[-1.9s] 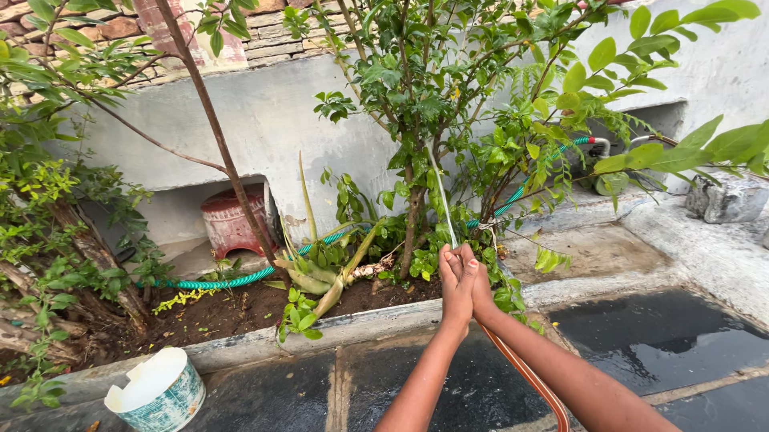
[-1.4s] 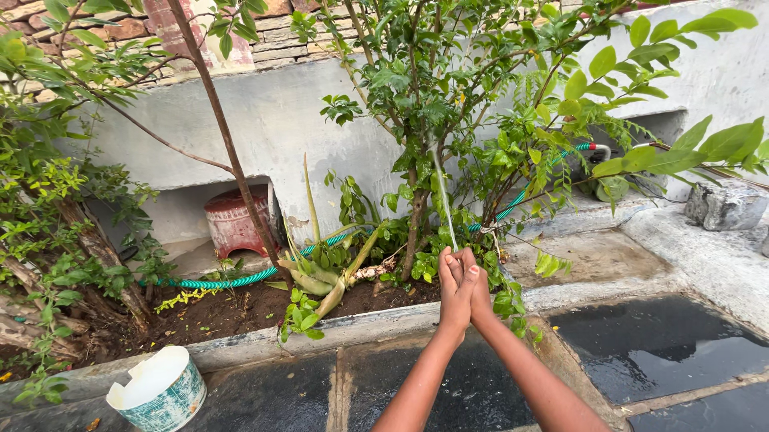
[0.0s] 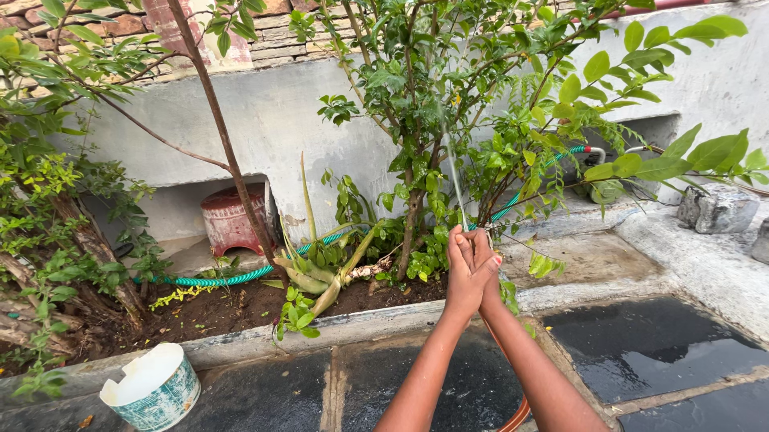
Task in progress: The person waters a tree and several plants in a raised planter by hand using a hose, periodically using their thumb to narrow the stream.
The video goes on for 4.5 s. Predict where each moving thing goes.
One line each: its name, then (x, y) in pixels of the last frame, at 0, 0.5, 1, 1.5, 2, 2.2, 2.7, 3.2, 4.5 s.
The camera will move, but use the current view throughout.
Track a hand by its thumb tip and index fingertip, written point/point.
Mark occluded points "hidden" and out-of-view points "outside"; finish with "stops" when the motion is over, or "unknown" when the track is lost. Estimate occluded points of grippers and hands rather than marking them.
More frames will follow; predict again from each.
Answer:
orange striped garden hose: (518, 416) (517, 417) (516, 429) outside outside outside outside outside outside
left hand: (497, 258)/(457, 226) (499, 256)/(461, 225) (496, 265)/(460, 235) (490, 271)/(455, 249) (483, 280)/(455, 267) (482, 279)/(452, 263) (481, 270)/(445, 250) (476, 270)/(439, 246) (458, 268)/(419, 243)
right hand: (456, 240)/(457, 241) (462, 239)/(462, 240) (458, 246)/(461, 246) (453, 258)/(455, 265) (452, 276)/(459, 282) (450, 273)/(457, 278) (445, 262)/(451, 267) (438, 259)/(442, 262) (418, 256)/(423, 258)

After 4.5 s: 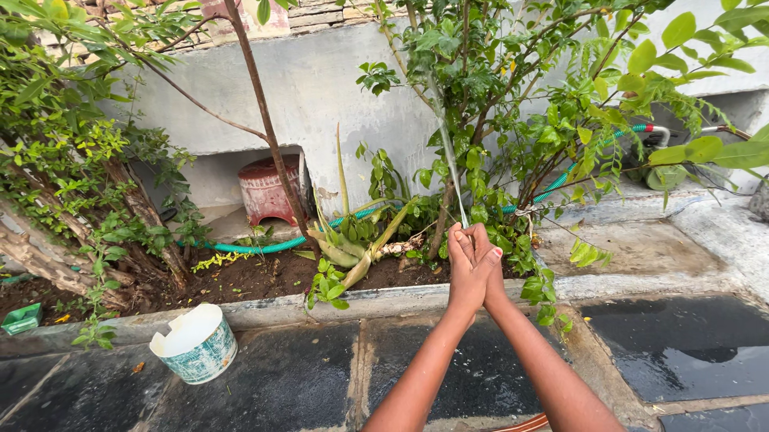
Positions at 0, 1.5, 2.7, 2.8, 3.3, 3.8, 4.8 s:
orange striped garden hose: (529, 424) (530, 427) (520, 354) (522, 357) (543, 374) (568, 381) (576, 390)
left hand: (498, 252)/(457, 223) (486, 262)/(451, 235) (516, 270)/(481, 245) (519, 274)/(485, 250) (531, 285)/(501, 266) (550, 285)/(510, 266) (551, 297)/(525, 290)
right hand: (455, 237)/(460, 239) (448, 247)/(452, 251) (481, 255)/(484, 262) (484, 260)/(490, 265) (500, 276)/(502, 280) (512, 276)/(516, 282) (519, 296)/(528, 299)

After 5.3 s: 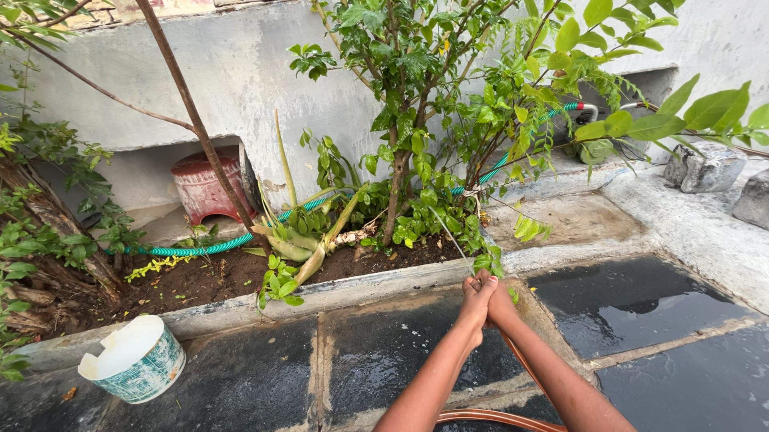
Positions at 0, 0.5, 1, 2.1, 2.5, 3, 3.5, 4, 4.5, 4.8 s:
orange striped garden hose: (519, 356) (517, 358) (512, 355) (544, 378) (555, 389) (565, 397) (581, 408) (588, 414) (576, 408) (563, 401)
left hand: (495, 277)/(477, 276) (490, 284)/(479, 288) (482, 284)/(471, 286) (510, 284)/(494, 281) (517, 285)/(500, 282) (528, 295)/(516, 294) (547, 308)/(538, 309) (552, 321)/(538, 323) (541, 313)/(519, 309) (528, 305)/(498, 299)
right hand: (468, 280)/(475, 286) (463, 290)/(471, 292) (459, 291)/(467, 294) (484, 286)/(493, 289) (492, 289)/(501, 292) (504, 300)/(512, 303) (519, 312)/(528, 313) (519, 326)/(529, 327) (511, 314)/(521, 317) (498, 305)/(509, 307)

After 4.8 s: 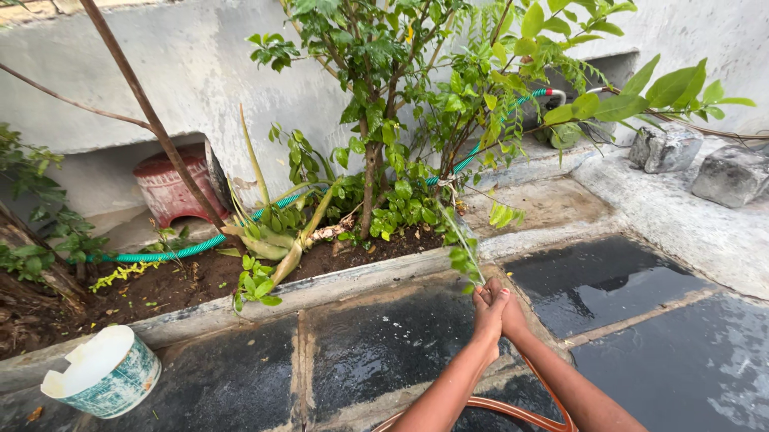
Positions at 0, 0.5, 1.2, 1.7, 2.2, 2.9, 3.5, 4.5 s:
orange striped garden hose: (541, 382) (497, 408) (498, 312) (453, 273) (436, 318) (448, 324) (450, 315) (430, 340)
left hand: (505, 291)/(476, 287) (484, 282)/(457, 276) (481, 284)/(505, 282) (457, 284)/(467, 296) (441, 309)/(442, 301) (423, 318)/(417, 303) (377, 292)/(364, 280) (341, 291)/(323, 299)
right hand: (476, 293)/(487, 294) (460, 282)/(469, 285) (433, 172)/(438, 181) (428, 176)/(429, 184) (370, 203)/(376, 212) (354, 235)/(364, 242) (358, 252)/(367, 255) (335, 298)/(343, 297)

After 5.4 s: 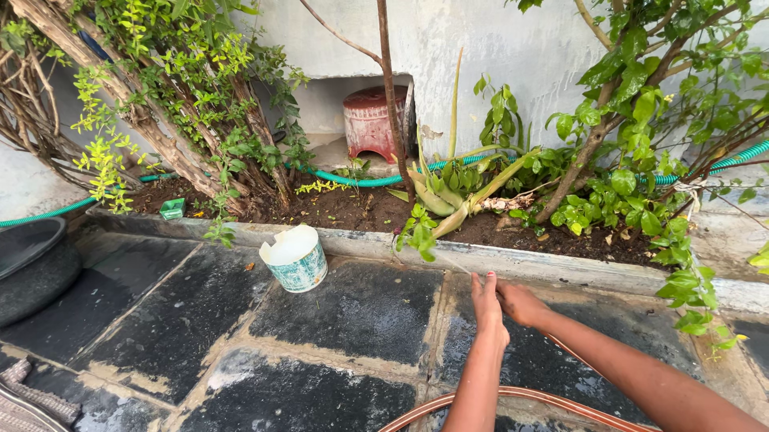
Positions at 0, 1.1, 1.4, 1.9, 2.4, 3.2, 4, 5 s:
orange striped garden hose: (565, 403) (565, 406) (583, 411) outside (678, 399) outside (618, 424) (568, 406)
left hand: (493, 274)/(472, 275) (500, 274)/(482, 271) (506, 275)/(485, 272) (515, 279)/(494, 275) (534, 279)/(513, 275) (529, 279)/(510, 276) (531, 285)/(540, 282) (530, 278)/(491, 265)
right hand: (495, 296)/(495, 289) (503, 272)/(508, 272) (517, 265)/(525, 267) (545, 263)/(555, 265) (581, 263)/(591, 265) (535, 276)/(543, 277) (518, 256)/(528, 260) (492, 256)/(500, 260)

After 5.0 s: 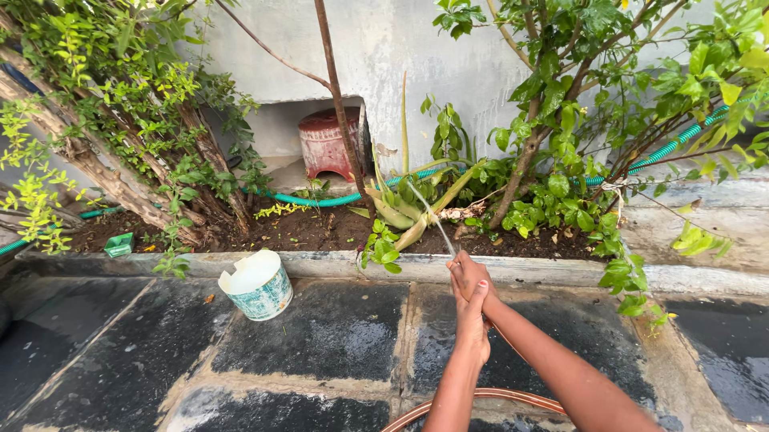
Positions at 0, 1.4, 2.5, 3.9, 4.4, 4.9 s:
orange striped garden hose: (529, 398) (530, 363) (535, 374) (548, 381) stops
left hand: (483, 280)/(448, 271) (506, 282)/(468, 258) (512, 290)/(472, 267) (533, 300)/(498, 280) (535, 303)/(500, 283) (527, 298)/(490, 278)
right hand: (448, 262)/(457, 265) (468, 251)/(475, 257) (473, 261)/(481, 267) (497, 271)/(505, 277) (497, 276)/(504, 281) (489, 269)/(496, 278)

